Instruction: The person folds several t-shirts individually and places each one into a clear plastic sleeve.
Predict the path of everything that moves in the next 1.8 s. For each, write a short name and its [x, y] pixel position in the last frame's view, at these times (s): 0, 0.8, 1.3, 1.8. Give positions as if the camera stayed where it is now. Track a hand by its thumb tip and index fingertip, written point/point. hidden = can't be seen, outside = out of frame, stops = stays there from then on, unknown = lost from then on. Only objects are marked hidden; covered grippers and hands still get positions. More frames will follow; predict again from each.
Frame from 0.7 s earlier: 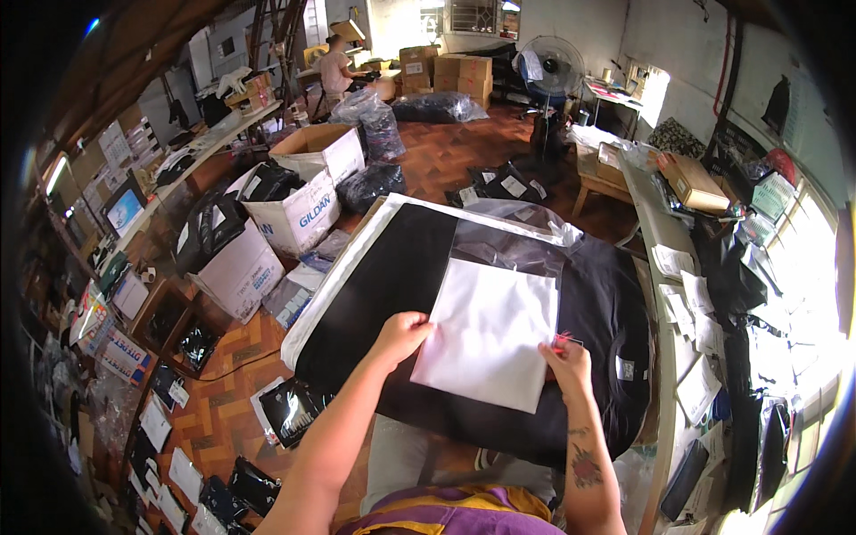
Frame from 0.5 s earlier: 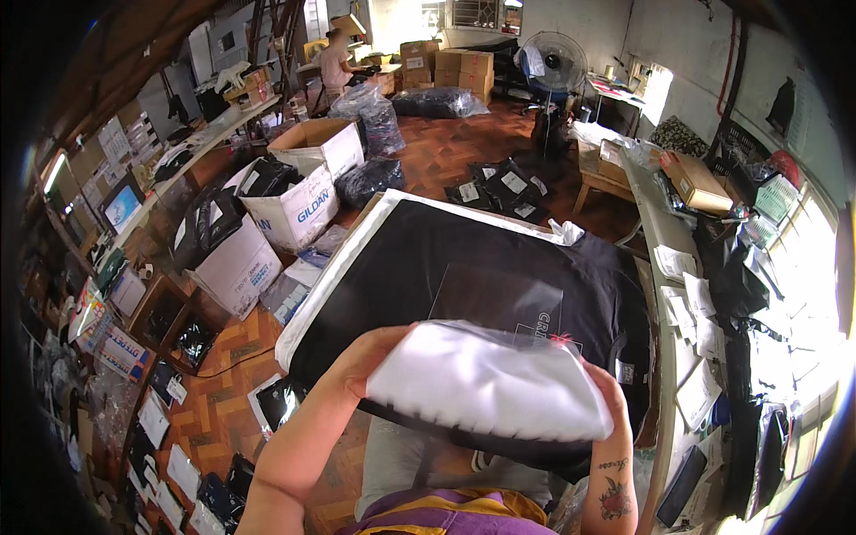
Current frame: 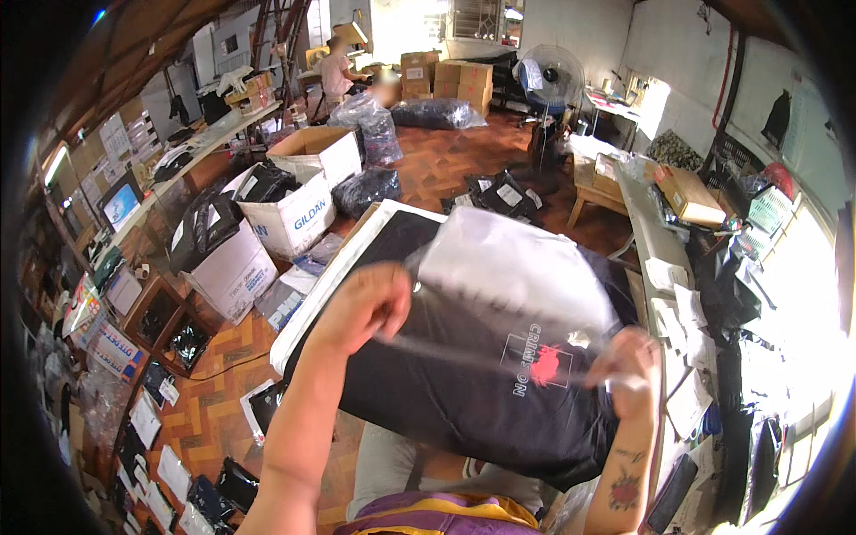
folded white t-shirt in clear plastic sleeve: [511, 278] [484, 320] [484, 352] [474, 371]
left hand: [391, 283]/[384, 310] [497, 432]/[499, 429] [353, 401]/[358, 379] [398, 405]/[391, 413]
right hand: [609, 338]/[600, 347] [481, 392]/[472, 363] [509, 460]/[519, 428] [534, 441]/[537, 440]

